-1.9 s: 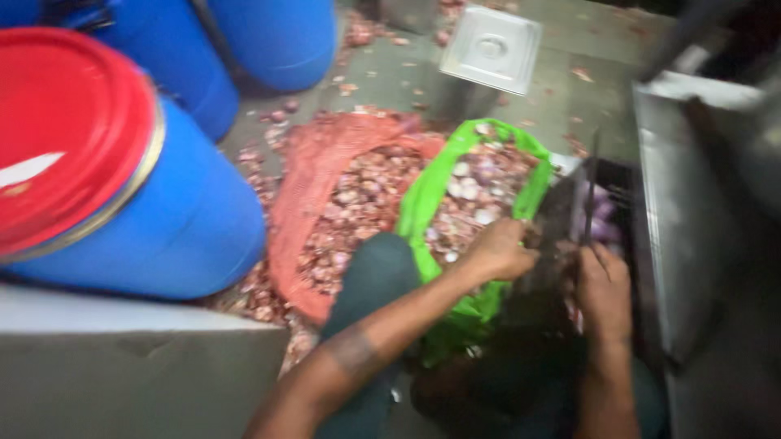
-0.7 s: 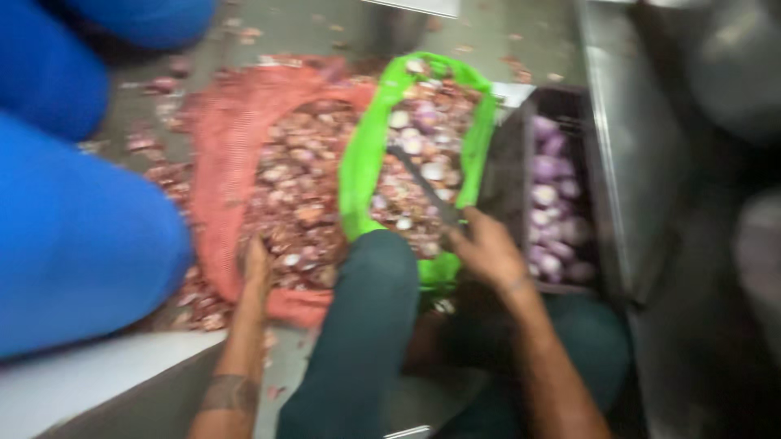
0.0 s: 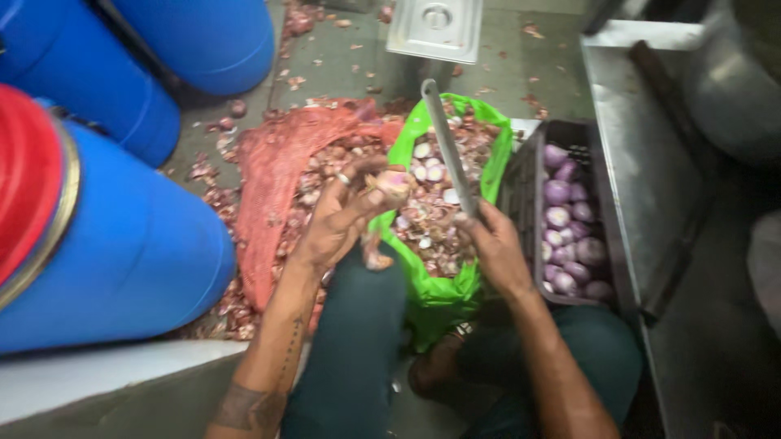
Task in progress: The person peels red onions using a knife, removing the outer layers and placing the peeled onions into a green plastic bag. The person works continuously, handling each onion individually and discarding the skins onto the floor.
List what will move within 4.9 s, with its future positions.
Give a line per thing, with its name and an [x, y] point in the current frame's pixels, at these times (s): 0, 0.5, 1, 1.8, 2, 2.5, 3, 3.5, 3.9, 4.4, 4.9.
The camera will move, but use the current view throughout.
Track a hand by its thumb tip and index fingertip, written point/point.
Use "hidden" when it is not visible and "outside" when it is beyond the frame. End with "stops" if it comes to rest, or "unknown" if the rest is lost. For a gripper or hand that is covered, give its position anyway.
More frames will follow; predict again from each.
long steel knife: [451, 161] [476, 153] [471, 152] [482, 148] [496, 150] [506, 146] [458, 166] [455, 165] [443, 158] [466, 137] [498, 147]
red onion: [392, 185] [470, 201] [466, 199] [465, 200] [465, 203] [446, 189] [458, 209] [456, 212] [457, 203] [448, 187] [434, 178]
left hand: [375, 200]/[383, 166] [460, 211]/[474, 182] [461, 207]/[473, 184] [453, 195]/[467, 188] [452, 194]/[466, 190] [445, 211]/[447, 174] [452, 224]/[464, 191] [450, 226]/[465, 200] [455, 219]/[462, 187] [455, 192]/[450, 171] [428, 165]/[444, 167]
right hand: [462, 221]/[456, 215] [469, 214]/[488, 207] [468, 210]/[481, 199] [467, 207]/[485, 201] [471, 209]/[488, 194] [490, 208]/[499, 203] [465, 221]/[470, 204] [464, 220]/[458, 208] [468, 209]/[456, 210] [483, 198]/[477, 230] [490, 194]/[497, 203]

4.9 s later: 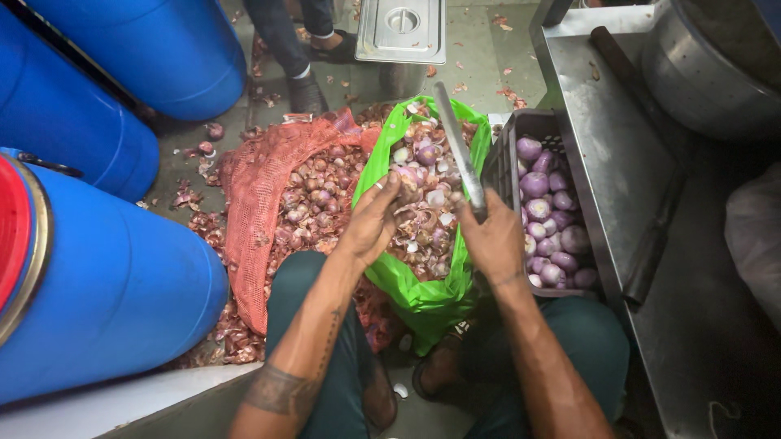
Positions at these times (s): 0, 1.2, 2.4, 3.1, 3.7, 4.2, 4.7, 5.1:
long steel knife: [460, 152] [427, 160] [463, 134] [473, 127] [470, 147] [483, 137] [482, 141] [472, 152]
red onion: [402, 189] [430, 204] [420, 186] [410, 182] [438, 210] [446, 201] [438, 206] [399, 188]
left hand: [394, 177]/[410, 177] [422, 199]/[434, 185] [404, 181]/[425, 177] [397, 176]/[414, 178] [438, 212]/[439, 185] [436, 212]/[438, 191] [431, 201]/[436, 190] [394, 186]/[396, 177]
right hand: [457, 200]/[467, 207] [435, 206]/[436, 211] [467, 198]/[447, 207] [471, 194]/[455, 211] [456, 202]/[453, 204] [455, 206]/[458, 193] [461, 212]/[467, 199] [450, 212]/[461, 194]

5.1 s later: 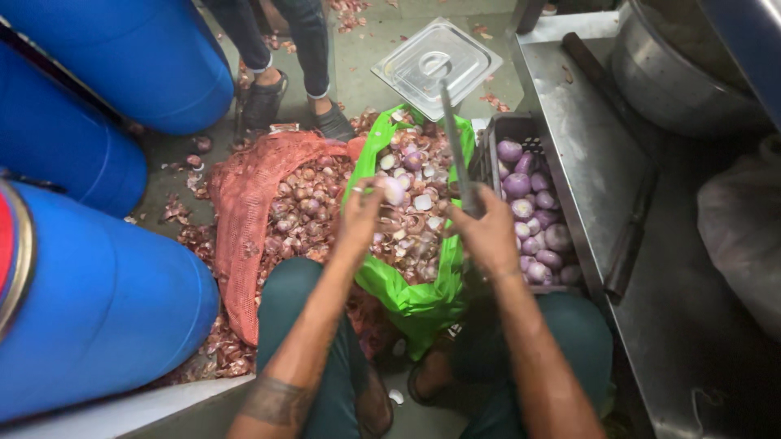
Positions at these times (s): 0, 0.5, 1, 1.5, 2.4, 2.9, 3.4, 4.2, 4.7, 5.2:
long steel knife: [458, 152] [533, 176] [487, 169] [457, 179] [430, 154] [445, 147] [426, 153] [434, 155] [419, 167] [406, 170]
left hand: [383, 188]/[386, 180] [321, 193]/[326, 182] [324, 308]/[323, 293] [289, 278]/[287, 277] [422, 233]/[418, 193] [409, 221]/[417, 194] [415, 221]/[412, 201] [419, 235]/[406, 203] [395, 215]/[407, 189] [406, 224]/[416, 200]
right hand: [439, 213]/[449, 194] [513, 217]/[541, 203] [486, 225]/[491, 227] [467, 224]/[460, 232] [421, 222]/[425, 211] [432, 224]/[432, 212] [426, 227]/[430, 210] [431, 225]/[431, 218] [429, 217]/[437, 226] [417, 224]/[424, 223]

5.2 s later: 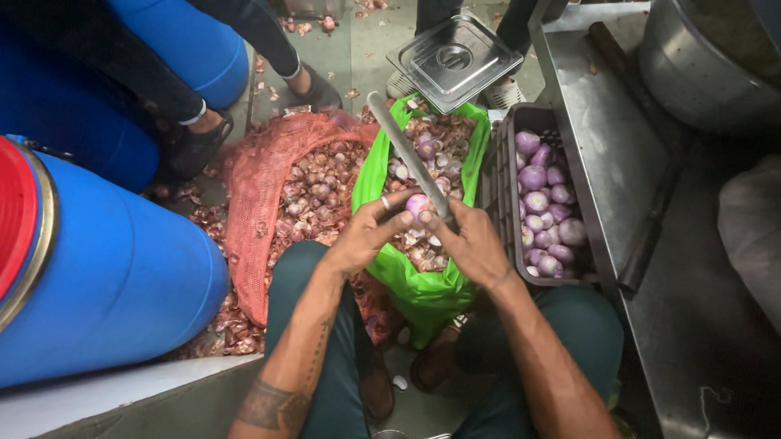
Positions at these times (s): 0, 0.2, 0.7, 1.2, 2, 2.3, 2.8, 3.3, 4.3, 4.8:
long steel knife: [412, 161] [411, 162] [400, 152] [438, 135] [415, 156] [414, 157] [407, 148] [433, 138] [437, 140] [450, 140]
red onion: [419, 207] [417, 203] [421, 200] [396, 185] [420, 203] [421, 206] [420, 199] [404, 190] [428, 208] [423, 207]
left hand: [411, 217]/[422, 193] [413, 214]/[422, 190] [418, 210]/[420, 185] [401, 205]/[385, 171] [417, 219]/[421, 190] [419, 220]/[422, 192] [419, 211]/[421, 185] [410, 204]/[400, 178] [426, 215]/[427, 194] [422, 208]/[423, 189]
right hand: [422, 217]/[429, 216] [424, 212]/[430, 223] [431, 203]/[431, 225] [463, 186]/[455, 193] [428, 210]/[426, 206] [429, 209]/[427, 208] [435, 200]/[434, 225] [460, 187]/[460, 194] [446, 214]/[444, 206] [442, 207]/[449, 210]

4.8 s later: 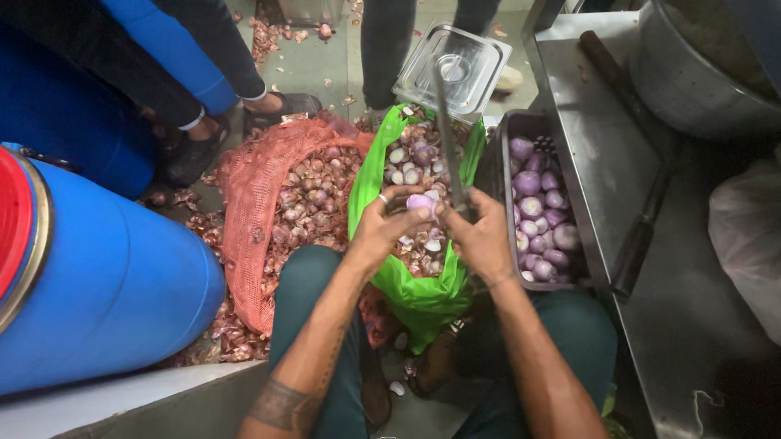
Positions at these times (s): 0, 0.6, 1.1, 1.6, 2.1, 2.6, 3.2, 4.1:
long steel knife: [448, 140] [492, 127] [432, 149] [450, 148] [462, 138] [461, 148] [443, 140] [430, 194]
left hand: [420, 207]/[420, 188] [404, 200]/[419, 192] [414, 205]/[425, 188] [419, 207]/[428, 188] [422, 216]/[413, 186] [407, 198]/[414, 186] [425, 199]/[430, 186] [393, 193]/[390, 180]
right hand: [440, 207]/[446, 209] [461, 195]/[469, 199] [431, 215]/[441, 193] [431, 214]/[439, 200] [446, 203]/[458, 191] [453, 214]/[461, 207] [441, 205]/[446, 205] [445, 239]/[443, 237]

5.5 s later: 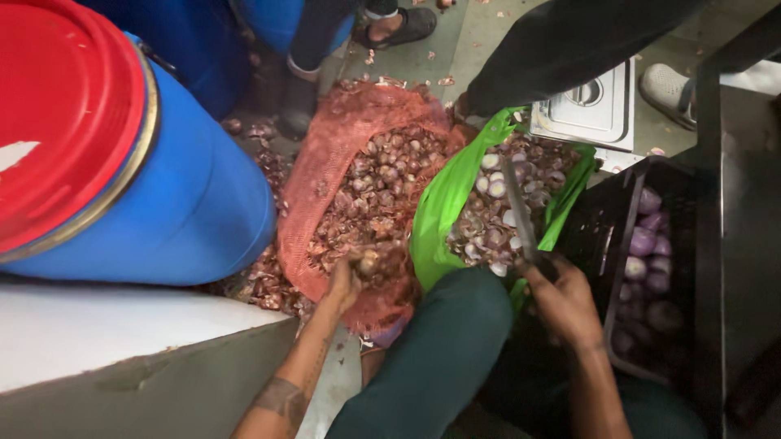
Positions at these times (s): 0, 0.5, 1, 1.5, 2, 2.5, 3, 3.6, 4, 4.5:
long steel knife: [519, 213] [523, 216] [525, 187] [556, 188] [568, 205] [559, 176] [529, 185] [502, 177] [567, 181] [532, 181]
small pale-skinned onion: [365, 262] [357, 275] [417, 263] [521, 244] [527, 235] [518, 247] [518, 234] [514, 235] [500, 208] [522, 229]
left hand: [353, 249]/[368, 246] [366, 256]/[372, 258] [481, 207]/[469, 189] [479, 203]/[500, 184] [438, 196]/[431, 184] [515, 252]/[526, 228] [511, 239]/[524, 214] [510, 236]/[514, 214] [500, 219]/[500, 194] [514, 234]/[525, 213]
right hand: [520, 265]/[522, 264] [521, 263]/[526, 258] [510, 263]/[505, 248] [533, 248]/[518, 228] [540, 247]/[534, 223] [531, 237]/[543, 240] [529, 252]/[531, 239] [525, 246]/[515, 247] [549, 233]/[557, 249] [529, 247]/[533, 235]

